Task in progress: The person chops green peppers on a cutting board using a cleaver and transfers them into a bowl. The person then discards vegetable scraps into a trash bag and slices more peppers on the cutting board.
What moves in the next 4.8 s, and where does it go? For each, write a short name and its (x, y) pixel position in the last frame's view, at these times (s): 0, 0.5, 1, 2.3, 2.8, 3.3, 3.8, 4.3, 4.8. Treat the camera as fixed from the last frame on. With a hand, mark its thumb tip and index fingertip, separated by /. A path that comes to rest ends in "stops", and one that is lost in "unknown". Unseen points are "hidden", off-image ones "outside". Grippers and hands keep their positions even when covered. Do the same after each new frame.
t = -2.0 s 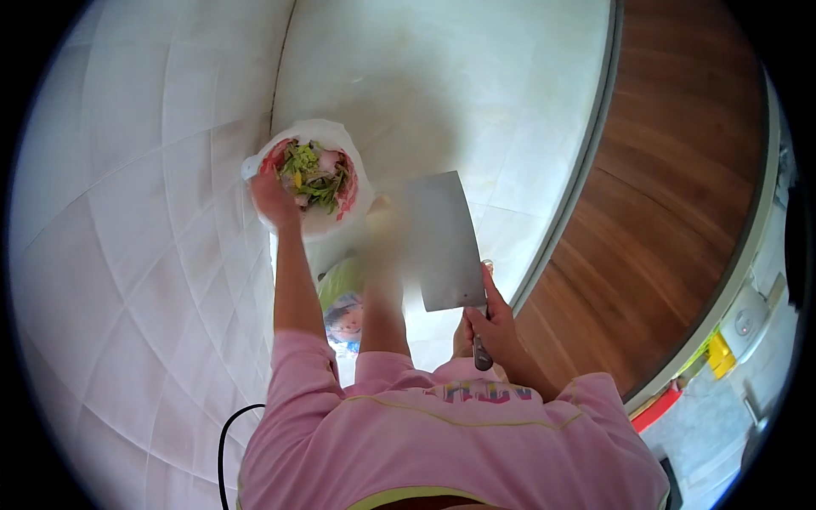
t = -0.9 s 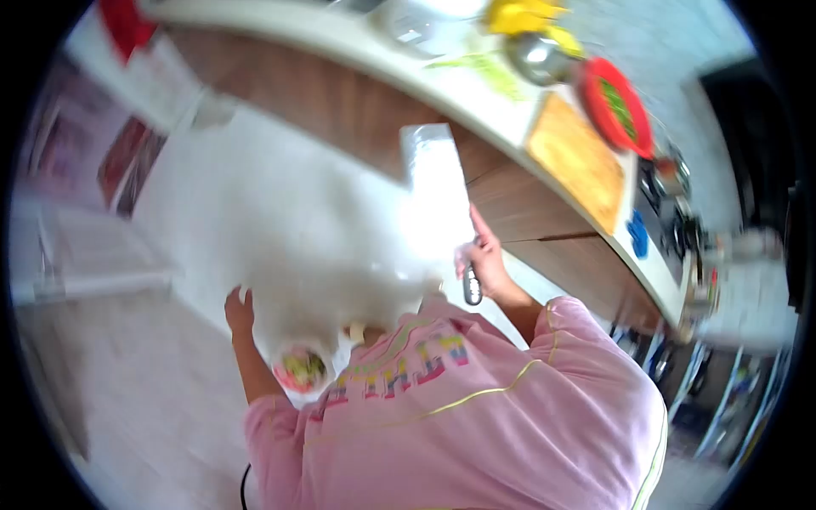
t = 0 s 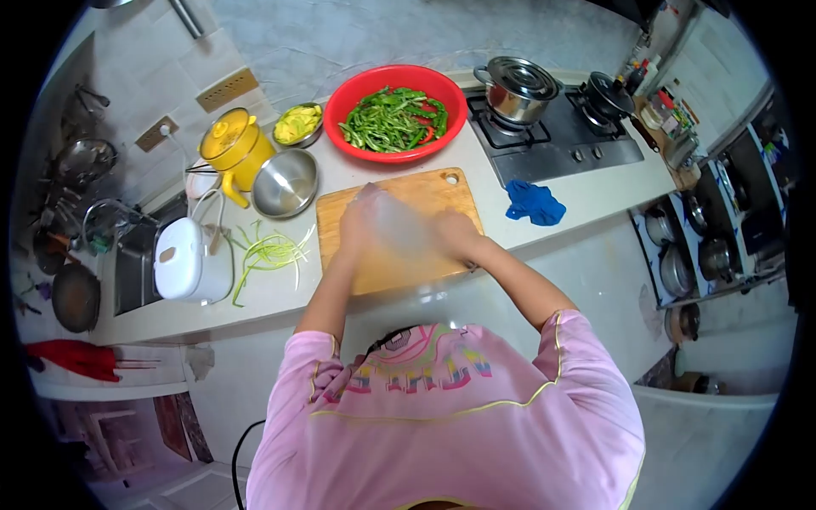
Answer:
bunch of green peppers: hidden hidden hidden (421, 118) (418, 115) (375, 213) (391, 217) stops
left hand: (374, 206)/(371, 201) (414, 197)/(413, 196) (407, 193)/(406, 191) (406, 195)/(405, 194) (405, 191)/(404, 186) (368, 200)/(361, 192) (380, 198)/(371, 189) stops
right hand: (436, 235)/(433, 225) (437, 112)/(438, 108) (420, 120)/(418, 114) (435, 126)/(427, 116) (418, 112)/(414, 110) (382, 210)/(370, 194) (422, 128)/(426, 122) (427, 148)/(423, 144) (435, 98)/(436, 98)

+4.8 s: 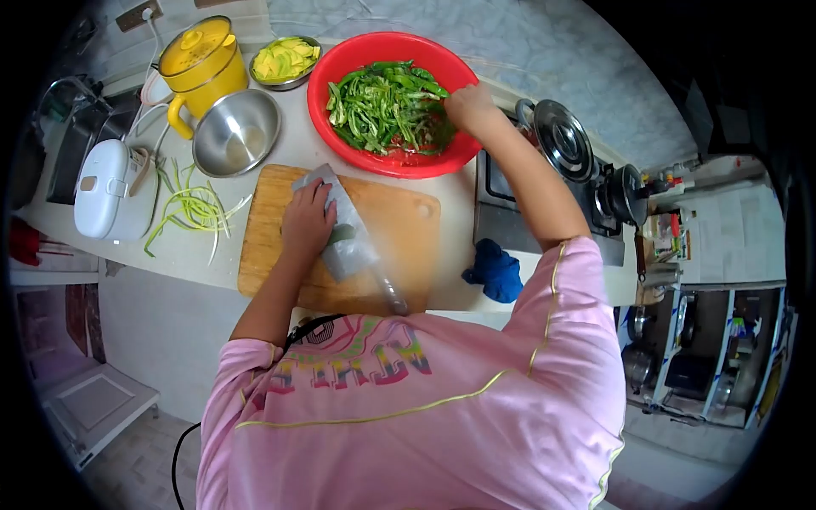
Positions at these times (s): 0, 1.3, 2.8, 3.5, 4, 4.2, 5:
long red chili pepper: hidden hidden (388, 119) (334, 187) stops
curved red chili pepper: hidden (318, 218) (316, 217) (317, 181) stops
bunch of green peppers: (338, 233) (338, 233) (332, 231) (326, 217) stops
curved green pepper: hidden (443, 102) hidden (352, 214) stops
left hand: (332, 205)/(327, 189) (324, 218)/(321, 204) (320, 215)/(317, 200) stops
right hand: (458, 111)/(460, 112) (446, 106)/(449, 103) (413, 129)/(418, 118) (403, 110)/(407, 110) (438, 101)/(445, 90) (430, 120)/(423, 107) (431, 96)/(419, 89)

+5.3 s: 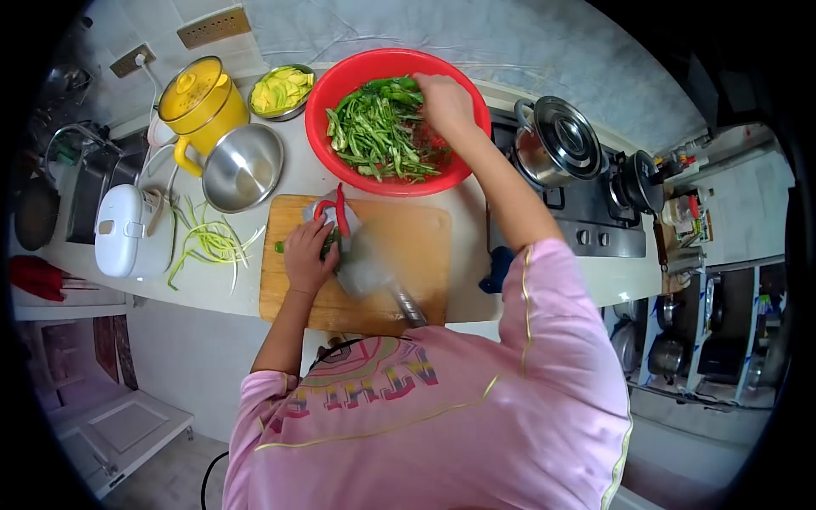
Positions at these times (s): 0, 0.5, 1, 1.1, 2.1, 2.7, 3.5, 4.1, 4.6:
steel cleaver: (358, 261) (358, 261) (358, 261) (357, 265) (371, 262) (415, 287) (434, 297) (398, 290) (379, 291)
long red chili pepper: (342, 210) (342, 210) (342, 210) (342, 210) (342, 210) (342, 210) (385, 302) (377, 303) (377, 300)
bunch of green peppers: (329, 240) (302, 239) (318, 253) (296, 255) stops
long green pepper: hidden hidden (329, 211) (300, 197) (283, 225) stops
left hand: (333, 244)/(329, 224) (318, 242)/(319, 225) (314, 247)/(318, 223) (288, 221)/(288, 204) (362, 267)/(365, 247) (355, 247)/(356, 234) (365, 309)/(378, 298) (363, 316)/(368, 310) (361, 315)/(367, 308)
right hand: (424, 90)/(415, 80) (328, 230)/(333, 220) (366, 275)/(371, 250) (396, 276)/(398, 260) (396, 304)/(405, 284) (442, 329)/(447, 321) (447, 346)/(448, 334) (435, 328)/(441, 325) (421, 320)/(427, 313)

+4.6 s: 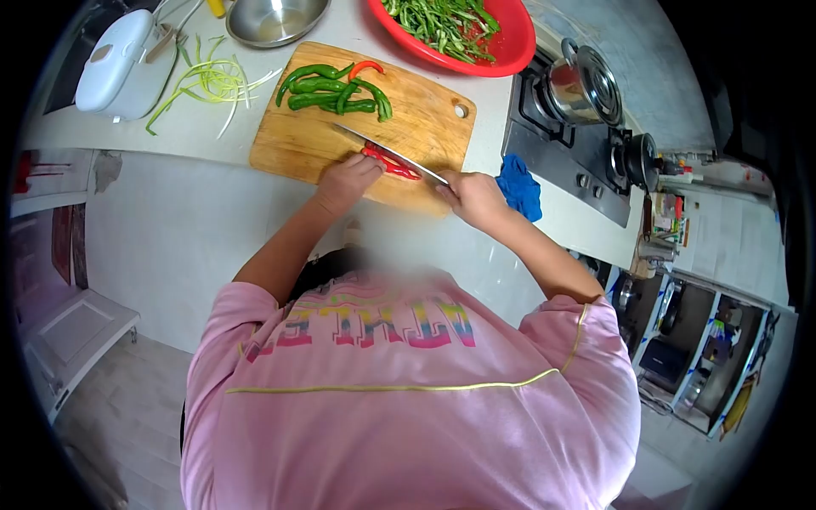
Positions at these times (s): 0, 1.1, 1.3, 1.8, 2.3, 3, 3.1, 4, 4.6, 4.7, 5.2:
steel cleaver: (395, 156) (383, 151) (371, 151) (385, 148) (375, 149) (391, 140) (387, 147) (390, 150) (383, 149) (378, 150) (399, 157)
right hand: (440, 190)/(445, 186) (429, 186)/(443, 184) (429, 182)/(431, 181) (434, 183)/(451, 183) (427, 180)/(440, 177) (436, 178)/(453, 176) (436, 184)/(451, 184) (439, 188)/(450, 189) (429, 185)/(441, 184) (421, 182)/(434, 182) (440, 197)/(455, 197)

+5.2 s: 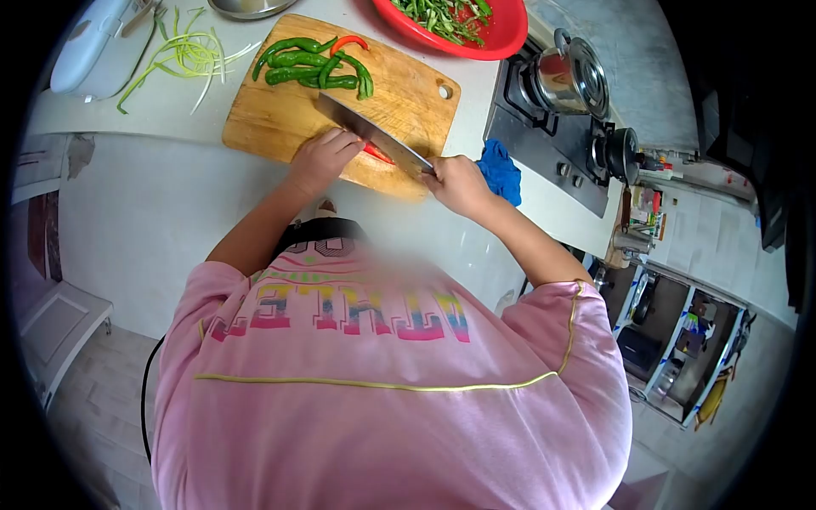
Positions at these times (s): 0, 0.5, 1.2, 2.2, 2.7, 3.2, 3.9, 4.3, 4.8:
steel cleaver: (380, 136) (380, 120) (373, 140) (375, 141) (417, 121) (412, 152) (363, 128) (419, 119) (390, 154)
right hand: (422, 179)/(437, 180) (407, 165)/(416, 165) (410, 185)/(418, 183) (408, 185)/(422, 190) (436, 180)/(441, 175) (437, 206)/(445, 209) (400, 176)/(409, 175) (434, 180)/(442, 182) (425, 202)/(430, 203)

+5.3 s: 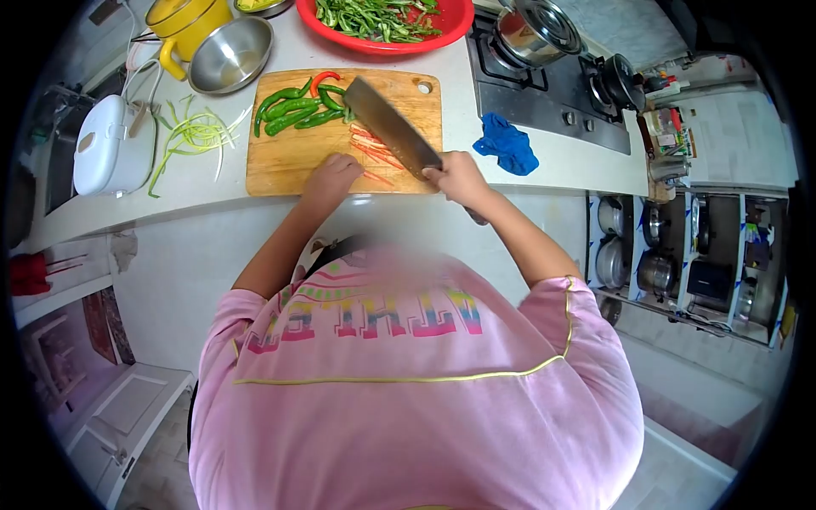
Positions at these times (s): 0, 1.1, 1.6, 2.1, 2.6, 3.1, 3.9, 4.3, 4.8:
steel cleaver: (396, 131) (431, 122) (416, 131) (439, 106) (454, 130) (436, 130) (388, 134) (375, 136) (349, 133)
long red chili pepper: (375, 153) (396, 135) (396, 140) (396, 126) (393, 114) stops
curved red chili pepper: (323, 76) (323, 76) (323, 76) (323, 76) (328, 75) (368, 138) (368, 155) stops
left hand: (355, 178)/(359, 172) (372, 137)/(379, 132) (365, 154)/(373, 143) (384, 141)/(383, 134) (319, 72)/(320, 70) (362, 150)/(371, 142) (348, 157)/(356, 147) stops
right hand: (424, 174)/(437, 178) (462, 162)/(469, 164) (457, 158)/(465, 156) (470, 147)/(478, 151) (473, 176)/(479, 190) (458, 177)/(464, 189) (425, 170)/(435, 175) (417, 169)/(426, 173) (393, 165)/(401, 165)

